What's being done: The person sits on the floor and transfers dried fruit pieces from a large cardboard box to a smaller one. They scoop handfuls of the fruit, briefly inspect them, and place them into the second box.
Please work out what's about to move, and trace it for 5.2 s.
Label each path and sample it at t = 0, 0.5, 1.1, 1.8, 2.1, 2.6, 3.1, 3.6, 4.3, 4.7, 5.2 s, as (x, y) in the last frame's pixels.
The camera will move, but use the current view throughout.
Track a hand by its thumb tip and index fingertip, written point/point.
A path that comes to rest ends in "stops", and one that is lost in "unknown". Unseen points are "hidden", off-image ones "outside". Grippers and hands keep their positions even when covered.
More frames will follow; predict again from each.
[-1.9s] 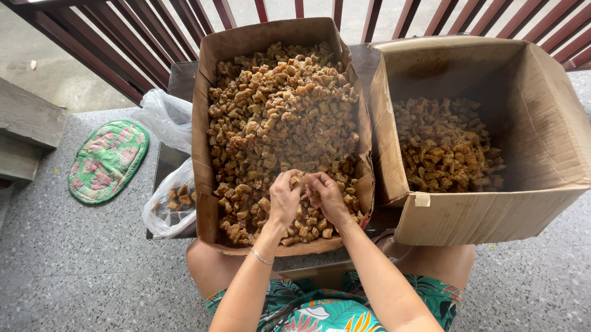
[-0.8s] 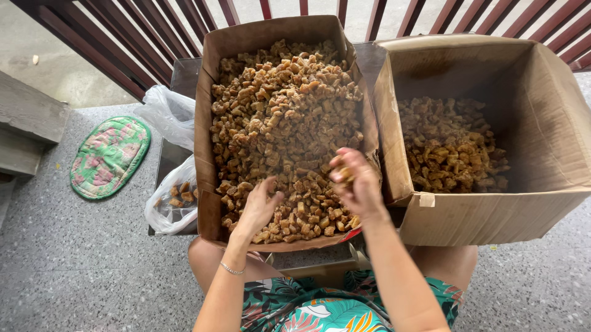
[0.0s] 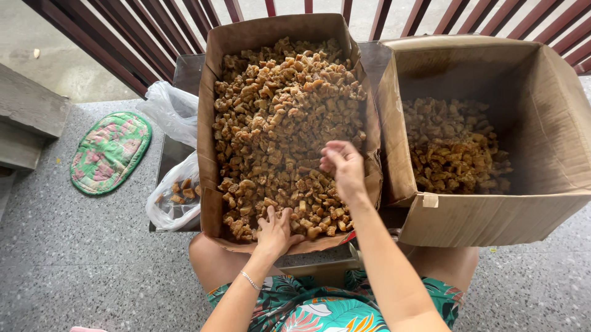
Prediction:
handful of dried fruit pieces: hidden (305, 189) (324, 177) (321, 183) (322, 188) (325, 184) (317, 186) (312, 184) (309, 179) (313, 181) (326, 183)
left hand: (296, 238)/(289, 212) (302, 166)/(310, 167) (329, 238)/(308, 202) (297, 168)/(291, 158) (312, 163)/(302, 156) (274, 156)/(288, 157) (305, 160)/(306, 148) (303, 170)/(301, 153) (305, 176)/(298, 168) (302, 172)/(302, 162) (291, 169)/(293, 163)
right hand: (328, 150)/(326, 147) (329, 165)/(310, 167) (335, 163)/(320, 156) (339, 161)/(316, 156) (340, 159)/(311, 158) (348, 160)/(320, 159) (329, 161)/(308, 162) (319, 168)/(307, 165) (313, 171)/(311, 168) (324, 166)/(315, 172) (330, 169)/(324, 174)

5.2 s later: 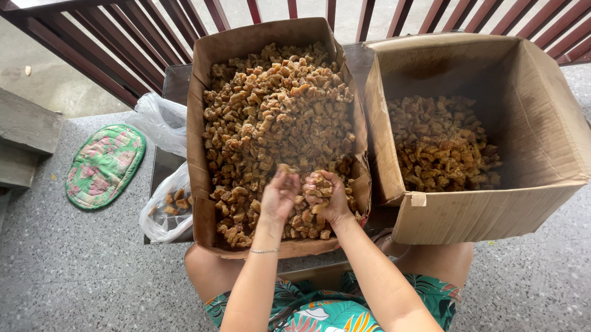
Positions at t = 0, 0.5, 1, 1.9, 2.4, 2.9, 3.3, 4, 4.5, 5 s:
left hand: (286, 173)/(287, 167) (298, 181)/(303, 163) (307, 170)/(309, 155) (312, 203)/(316, 191) (285, 181)/(288, 169) (318, 198)/(297, 162) (310, 206)/(300, 177) (301, 188)/(301, 173) (290, 178)/(287, 172) (291, 180)/(291, 175)
right hand: (324, 171)/(318, 177) (313, 171)/(302, 175) (331, 168)/(322, 164) (337, 169)/(321, 162) (333, 159)/(323, 161) (452, 118)/(478, 104) (336, 146)/(336, 139) (326, 166)/(310, 168) (332, 164)/(312, 164) (305, 179)/(299, 178)

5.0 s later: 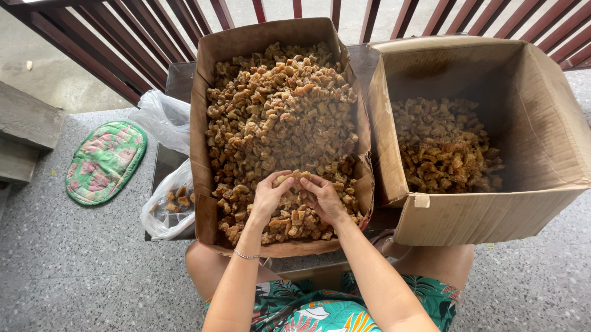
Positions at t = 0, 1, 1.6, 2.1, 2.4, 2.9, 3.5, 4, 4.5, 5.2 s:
handful of dried fruit pieces: (302, 183) (318, 183) (303, 191) (312, 184) (314, 183) (317, 185) (317, 186) (317, 186) (307, 190) (307, 190)
dried fruit piece: hidden hidden hidden hidden (285, 163) (269, 164) hidden hidden hidden hidden
left hand: (292, 179)/(291, 175) (300, 187)/(296, 180) (279, 175)/(295, 172) (293, 164)/(299, 157) (280, 163)/(287, 154) (265, 164)/(270, 155) (161, 197)/(151, 193) (316, 187)/(315, 174) (298, 179)/(296, 170) (293, 183)/(296, 170)
right hand: (306, 179)/(300, 178) (331, 167)/(318, 162) (319, 175)/(312, 168) (328, 167)/(304, 168) (330, 168)/(307, 168) (330, 167)/(313, 168) (329, 168)/(312, 169) (330, 168)/(313, 171) (311, 175)/(300, 176) (311, 177)/(300, 177)

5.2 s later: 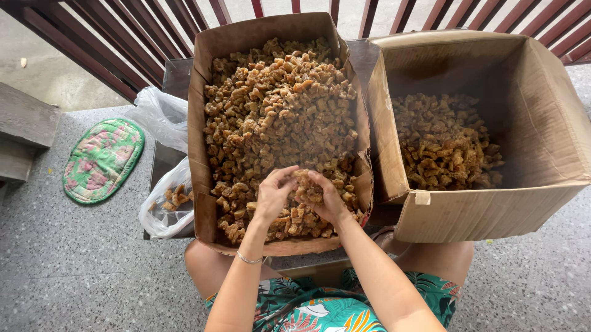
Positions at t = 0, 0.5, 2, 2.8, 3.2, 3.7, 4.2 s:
handful of dried fruit pieces: (308, 188) (316, 183) (312, 190) (316, 185) (363, 155) hidden hidden
left hand: (295, 182)/(297, 168) (299, 183)/(298, 160) (302, 182)/(302, 176) (302, 180)/(305, 165) (285, 186)/(281, 179) (278, 191)/(281, 182) (304, 185)/(306, 175)
right hand: (313, 175)/(301, 175) (327, 165)/(308, 164) (318, 168)/(302, 174) (325, 169)/(311, 168) (375, 138)/(361, 143) (436, 122)/(466, 99) (325, 169)/(316, 171)

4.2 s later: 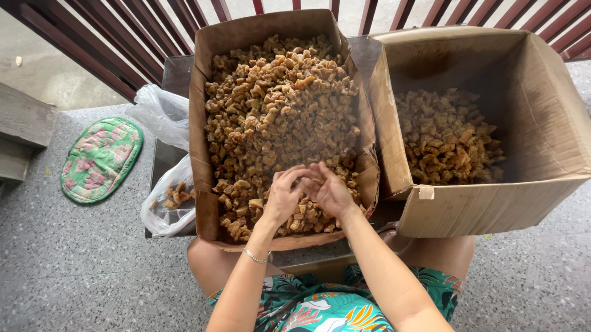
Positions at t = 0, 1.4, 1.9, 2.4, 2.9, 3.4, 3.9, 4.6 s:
handful of dried fruit pieces: hidden (308, 180) (320, 177) (325, 174) (325, 176) (347, 170) (335, 172) (326, 179)
left hand: (303, 181)/(306, 172) (306, 159)/(310, 159) (299, 165)/(298, 159) (308, 178)/(310, 170) (314, 185)/(319, 171) (303, 184)/(306, 165) (289, 197)/(288, 177) (307, 176)/(319, 146)
right hand: (325, 165)/(316, 167) (334, 156)/(312, 157) (338, 158)/(317, 157) (346, 159)/(320, 153) (347, 160)/(317, 155) (363, 157)/(351, 152) (357, 156)/(340, 151) (347, 157)/(320, 154)

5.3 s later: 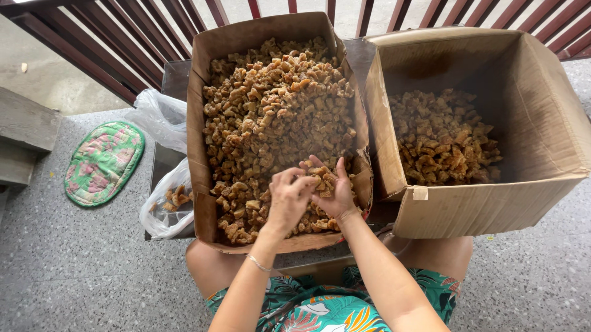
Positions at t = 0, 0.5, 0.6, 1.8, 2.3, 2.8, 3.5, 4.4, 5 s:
handful of dried fruit pieces: hidden hidden hidden hidden hidden (289, 192) (311, 178) (303, 183) (296, 184)
left hand: (312, 188)/(313, 180) (332, 191)/(326, 189) (319, 189)/(314, 190) (302, 214)/(281, 191) (297, 227)/(289, 207) (287, 175)/(290, 177) (304, 184)/(300, 165) (294, 180)/(291, 165) (282, 170)/(289, 175)
right hand: (344, 159)/(310, 158) (345, 161)/(314, 157) (346, 161)/(317, 157) (356, 121)/(355, 113) (323, 169)/(320, 168) (322, 164)/(311, 166) (329, 163)/(305, 160) (307, 173)/(298, 171) (300, 178)/(292, 171)

